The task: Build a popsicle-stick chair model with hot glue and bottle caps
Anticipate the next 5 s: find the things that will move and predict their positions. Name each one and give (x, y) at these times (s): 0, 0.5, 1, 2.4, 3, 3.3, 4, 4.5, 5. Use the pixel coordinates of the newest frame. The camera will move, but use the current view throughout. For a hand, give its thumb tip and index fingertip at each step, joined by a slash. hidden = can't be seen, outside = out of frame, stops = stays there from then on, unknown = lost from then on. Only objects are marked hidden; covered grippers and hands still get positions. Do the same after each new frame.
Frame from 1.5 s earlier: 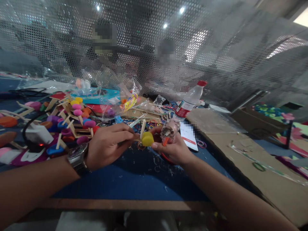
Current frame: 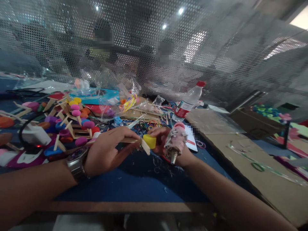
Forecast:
yellow bottle cap: (150, 141) (150, 142) (150, 142) (149, 143) (150, 143) (150, 143) (150, 143) (149, 142) (151, 135)
pink cloth-wrapped hot glue gun: (175, 142) (175, 144) (175, 143) (173, 142) (173, 142) (173, 142) (173, 142) (172, 140) (172, 133)
left hand: (137, 143)/(139, 141) (137, 144)/(139, 141) (138, 143)/(139, 141) (138, 144)/(139, 141) (137, 144)/(139, 141) (137, 144)/(139, 141) (137, 144)/(139, 142) (138, 143)/(139, 140) (137, 144)/(139, 134)
right hand: (151, 152)/(149, 137) (151, 153)/(149, 139) (151, 153)/(149, 139) (153, 153)/(148, 140) (152, 153)/(148, 139) (153, 154)/(148, 139) (153, 153)/(149, 139) (151, 152)/(148, 138) (151, 143)/(148, 130)

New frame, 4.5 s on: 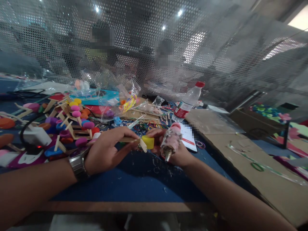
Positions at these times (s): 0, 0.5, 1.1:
wooden popsicle-stick chair frame: (138, 141) (136, 137) (147, 147)
yellow bottle cap: (149, 142) (150, 135) (146, 135)
pink cloth-wrapped hot glue gun: (171, 141) (171, 133) (166, 127)
left hand: (138, 143)/(138, 141) (136, 144)/(138, 134) (143, 164)/(151, 149)
right hand: (150, 152)/(147, 138) (150, 143)/(147, 130) (149, 138)/(148, 131)

